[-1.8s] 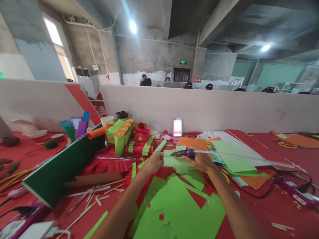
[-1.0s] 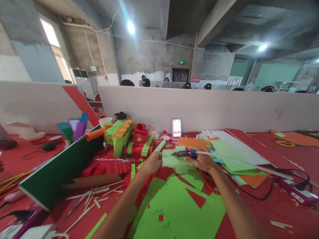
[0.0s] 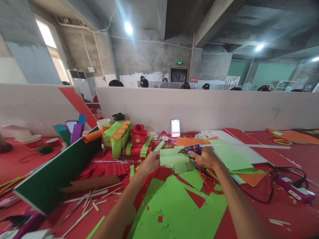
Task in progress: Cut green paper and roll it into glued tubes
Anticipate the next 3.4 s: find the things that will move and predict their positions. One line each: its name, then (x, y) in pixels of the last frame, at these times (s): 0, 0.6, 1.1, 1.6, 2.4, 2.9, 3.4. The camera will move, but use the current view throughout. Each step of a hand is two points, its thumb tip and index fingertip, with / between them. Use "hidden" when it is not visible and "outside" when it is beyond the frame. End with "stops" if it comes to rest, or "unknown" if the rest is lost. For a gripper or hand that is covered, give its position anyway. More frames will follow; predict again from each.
blue hot glue gun: (193, 149) (197, 148) (198, 147) (200, 148) (200, 146) (197, 147) (192, 149)

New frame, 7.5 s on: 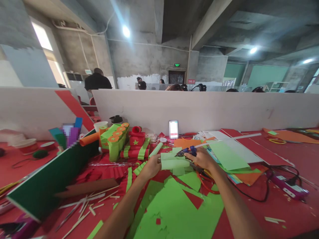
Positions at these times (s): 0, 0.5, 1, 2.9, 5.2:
blue hot glue gun: (190, 151) (192, 150) (191, 150) (185, 153) (197, 146)
right hand: (186, 154)/(189, 158) (188, 152)/(189, 155) (188, 152)/(190, 156) (181, 155)/(183, 159) (196, 154)/(199, 154)

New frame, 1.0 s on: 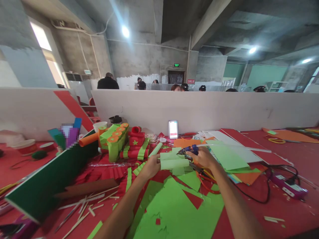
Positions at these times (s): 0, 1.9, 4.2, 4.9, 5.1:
blue hot glue gun: (191, 150) (184, 153) (197, 146) (202, 143) (205, 142)
light green paper tube: hidden (175, 163) (173, 159) (173, 154) (171, 151)
right hand: (188, 152)/(190, 156) (180, 155)/(183, 159) (196, 154)/(198, 154) (201, 153)/(200, 151) (203, 150)/(204, 151)

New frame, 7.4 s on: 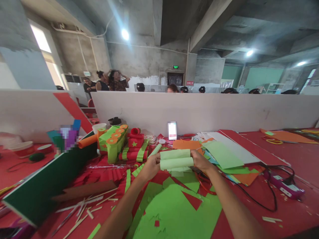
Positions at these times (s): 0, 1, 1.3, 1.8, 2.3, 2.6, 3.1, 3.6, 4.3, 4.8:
left hand: (171, 166)/(173, 157) (169, 166)/(171, 161) (170, 167)/(173, 162) (172, 168)/(175, 159) (171, 167)/(174, 163) (170, 168)/(173, 164) (171, 169)/(174, 164) (170, 167)/(174, 162) (171, 168)/(172, 157) (171, 167)/(172, 157)

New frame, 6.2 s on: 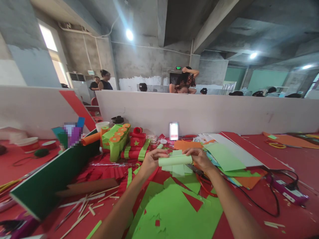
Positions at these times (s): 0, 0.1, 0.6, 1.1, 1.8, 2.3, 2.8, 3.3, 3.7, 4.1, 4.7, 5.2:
light green paper tube: (175, 161) (175, 160) (176, 163) (176, 166) (178, 160) (176, 157) (176, 155) (176, 155) (181, 156) (187, 157) (192, 156) (194, 155)
left hand: (168, 161)/(167, 153) (167, 160)/(166, 151) (170, 167)/(174, 159) (172, 169)/(178, 161) (170, 160)/(170, 157) (167, 157)/(165, 157) (164, 156)/(161, 156) (167, 164)/(164, 160) (172, 168)/(171, 164) (157, 162)/(160, 156) (160, 162)/(159, 158) (159, 158)/(161, 158)
right hand: (187, 156)/(186, 156) (188, 155)/(188, 155) (187, 157)/(186, 155) (185, 162)/(180, 159) (186, 159)/(182, 156) (187, 154)/(184, 152) (187, 152)/(187, 151) (189, 147)/(187, 147) (188, 150)/(188, 146) (190, 147)/(189, 145) (191, 145)/(189, 145) (192, 145)/(190, 143)

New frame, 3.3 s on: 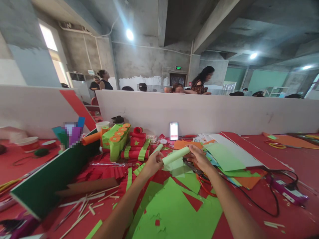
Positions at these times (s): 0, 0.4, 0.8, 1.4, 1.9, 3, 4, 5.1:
light green paper tube: (176, 155) (181, 156) (187, 157) (192, 156) (194, 155) (178, 159) (176, 165) (177, 167)
light green paper tube: (159, 148) (159, 148) (157, 150) (158, 152) (163, 151) (170, 161) (168, 164) (163, 162)
left hand: (167, 164)/(164, 160) (172, 168)/(170, 164) (157, 162)/(160, 156) (160, 162)/(159, 158) (159, 158)/(161, 158) (173, 168)/(175, 159) (167, 169)/(174, 155) (168, 157)/(165, 153)
right hand: (189, 147)/(187, 147) (188, 150)/(188, 146) (190, 147)/(189, 146) (191, 145)/(189, 145) (192, 145)/(190, 143) (177, 167)/(173, 157) (173, 169)/(168, 152) (175, 158)/(174, 150)

